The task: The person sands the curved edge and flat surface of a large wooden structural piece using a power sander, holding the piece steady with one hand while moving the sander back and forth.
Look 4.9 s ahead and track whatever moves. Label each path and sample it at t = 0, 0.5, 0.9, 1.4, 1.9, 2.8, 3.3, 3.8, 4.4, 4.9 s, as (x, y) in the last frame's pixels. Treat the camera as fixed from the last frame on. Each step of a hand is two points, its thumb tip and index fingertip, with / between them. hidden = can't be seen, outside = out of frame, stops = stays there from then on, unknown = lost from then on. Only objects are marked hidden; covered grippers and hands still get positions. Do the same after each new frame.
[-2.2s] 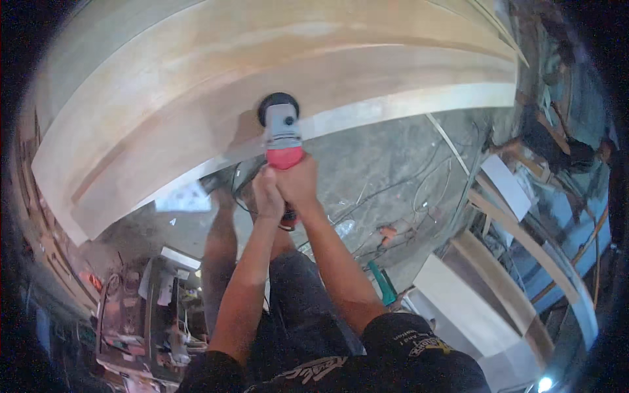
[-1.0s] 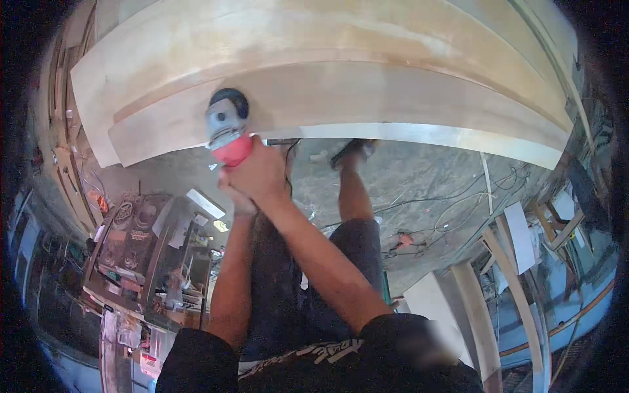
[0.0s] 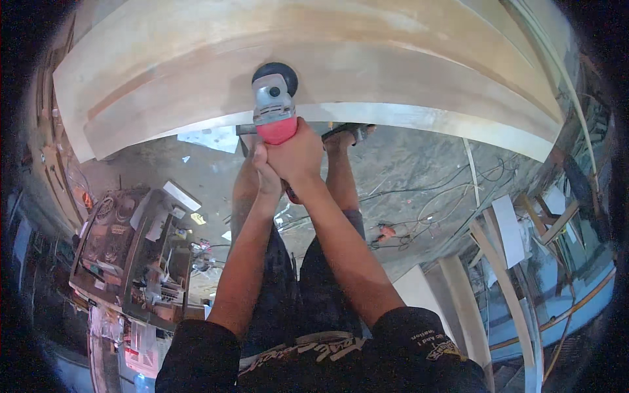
red and grey power sander: (275, 116) (335, 114) (357, 114) (388, 117) (406, 119) (357, 127) (406, 114) (427, 116) (445, 121) (400, 113)
left hand: (253, 144)/(271, 133) (313, 133)/(330, 129) (337, 131)/(350, 131) (371, 132)/(380, 133) (387, 134)/(386, 143) (344, 150)/(354, 131) (394, 129)/(399, 120) (411, 129)/(417, 127) (430, 133)/(432, 138) (382, 143)/(393, 130)
right hand: (263, 136)/(287, 128) (322, 130)/(340, 124) (346, 130)/(360, 126) (375, 130)/(386, 126) (392, 130)/(400, 128) (360, 148)/(372, 138) (397, 128)/(407, 124) (420, 131)/(428, 127) (435, 132)/(440, 129) (401, 139)/(412, 129)

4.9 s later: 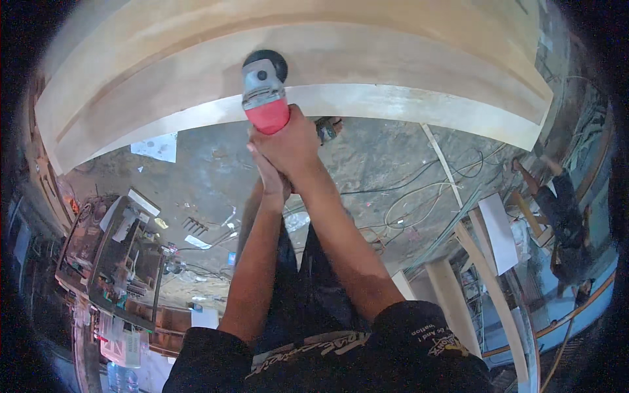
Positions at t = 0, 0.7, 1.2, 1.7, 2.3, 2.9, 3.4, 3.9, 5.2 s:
red and grey power sander: (265, 102) (271, 111) (305, 98) (267, 109) (309, 100) (332, 99) (351, 100) (367, 100) (398, 103)
right hand: (256, 131)/(282, 117) (261, 143)/(287, 125) (285, 130)/(316, 117) (259, 143)/(286, 124) (291, 131)/(322, 118) (317, 126)/(344, 117) (337, 123)/(359, 117) (349, 118)/(371, 116) (383, 116)/(399, 117)

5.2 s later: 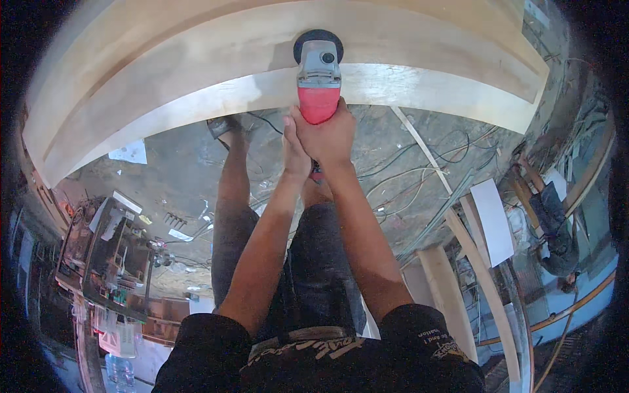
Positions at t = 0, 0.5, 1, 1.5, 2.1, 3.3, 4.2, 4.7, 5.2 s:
red and grey power sander: (319, 85) (339, 84) (355, 85) (308, 79) (274, 79) (371, 78) (398, 83) (411, 84) (426, 83)
left hand: (280, 113)/(309, 103) (301, 110)/(325, 104) (316, 107)/(340, 104) (275, 109)/(298, 93) (246, 113)/(272, 93) (340, 101)/(358, 94) (366, 103)/(383, 98) (385, 103)/(393, 99) (399, 99)/(410, 99)
right hand: (294, 105)/(322, 102) (313, 105)/(338, 100) (331, 101)/(354, 100) (291, 104)/(317, 96) (257, 106)/(285, 97) (351, 97)/(373, 94) (380, 99)/(398, 98) (395, 99)/(410, 98) (415, 96)/(427, 98)

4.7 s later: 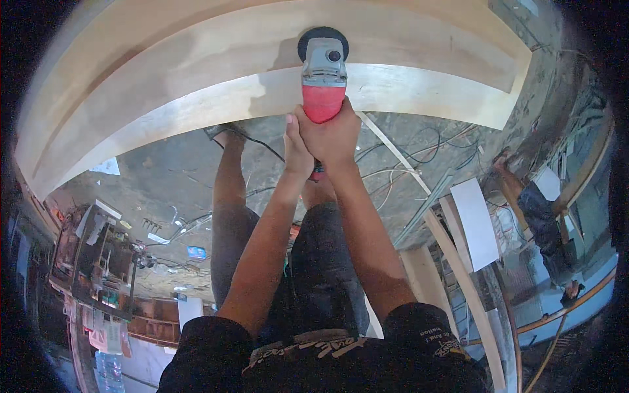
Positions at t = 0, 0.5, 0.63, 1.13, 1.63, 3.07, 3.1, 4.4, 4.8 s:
red and grey power sander: (323, 84) (345, 80) (351, 80) (355, 72) (313, 75) (376, 79) (378, 78) (458, 129) (451, 136)
long curved wooden plank: (184, 62) (184, 62) (184, 62) (184, 62) (184, 62) (184, 62) (184, 62) (279, 29) (288, 36)
left hand: (285, 113)/(310, 104) (307, 105)/(333, 100) (310, 104)/(335, 99) (314, 99)/(337, 92) (282, 108)/(310, 90) (346, 103)/(363, 94) (347, 101)/(363, 94) (321, 58)/outside (306, 56)/(314, 1)
right hand: (298, 106)/(324, 100) (322, 99)/(347, 97) (328, 97)/(353, 97) (334, 92)/(359, 91) (299, 102)/(326, 96) (365, 100)/(382, 97) (365, 99)/(382, 96) (440, 125)/(446, 125) (433, 133)/(441, 133)

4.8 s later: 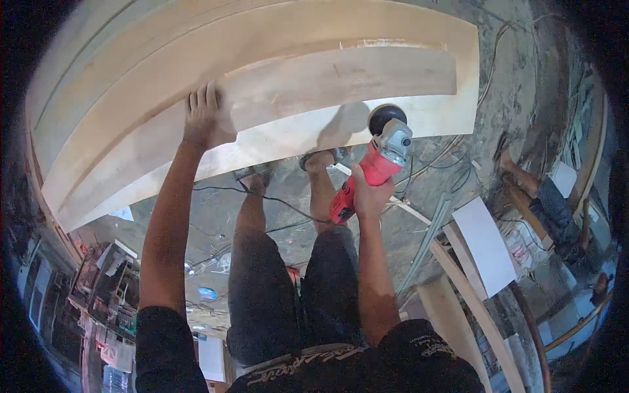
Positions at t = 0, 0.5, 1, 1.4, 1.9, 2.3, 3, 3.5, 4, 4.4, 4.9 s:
red and grey power sander: (381, 160) (380, 173) (274, 165) (264, 165) (287, 153) (292, 157) (306, 174) (285, 172) (264, 170) (294, 170) (319, 165)
long curved wooden plank: (195, 118) (206, 137) (193, 142) (193, 142) (193, 142) (189, 147) (194, 146) (188, 147) (182, 151) (189, 148) (198, 143)
left hand: (226, 124)/(214, 80) (228, 139)/(217, 97) (243, 188)/(233, 163) (248, 183)/(270, 171) (234, 158)/(225, 151) (222, 108)/(218, 104) (223, 107)/(222, 100) (221, 113)/(218, 103) (203, 123)/(198, 112) (218, 126)/(197, 112) (228, 133)/(197, 111)
right hand: (356, 163)/(370, 160) (353, 174)/(370, 170) (267, 185)/(288, 171) (254, 184)/(275, 170) (277, 170)/(300, 155) (284, 173)/(302, 160) (295, 187)/(314, 175) (277, 189)/(297, 174) (259, 188)/(278, 170) (289, 185)/(305, 172) (305, 179)/(325, 166)

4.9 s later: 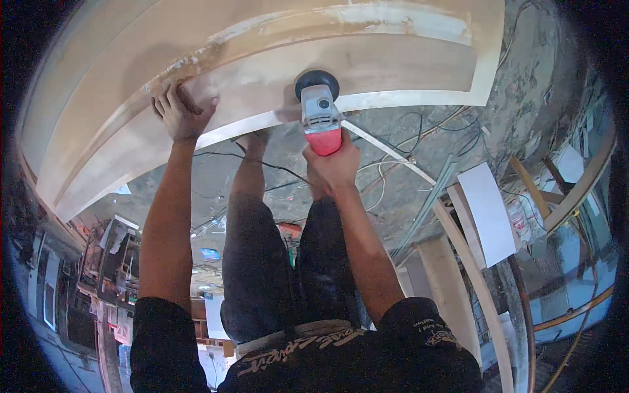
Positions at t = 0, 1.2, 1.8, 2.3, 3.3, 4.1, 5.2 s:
red and grey power sander: (321, 128) (367, 121) (371, 123) (379, 120) (372, 119) (415, 116) (448, 114)
long curved wooden plank: (183, 113) (198, 105) (220, 98) (214, 99) (224, 97) (236, 87) (244, 84)
left hand: (217, 95)/(180, 77) (219, 101)/(185, 73) (257, 56)/(238, 43) (262, 60)/(236, 50) (262, 61)/(238, 48) (261, 66)/(230, 50) (257, 70)/(227, 51)
right hand: (306, 143)/(329, 128) (350, 133)/(370, 126) (355, 127)/(373, 122) (365, 132)/(381, 125) (355, 133)/(375, 123) (398, 125)/(413, 120) (431, 118)/(441, 118)

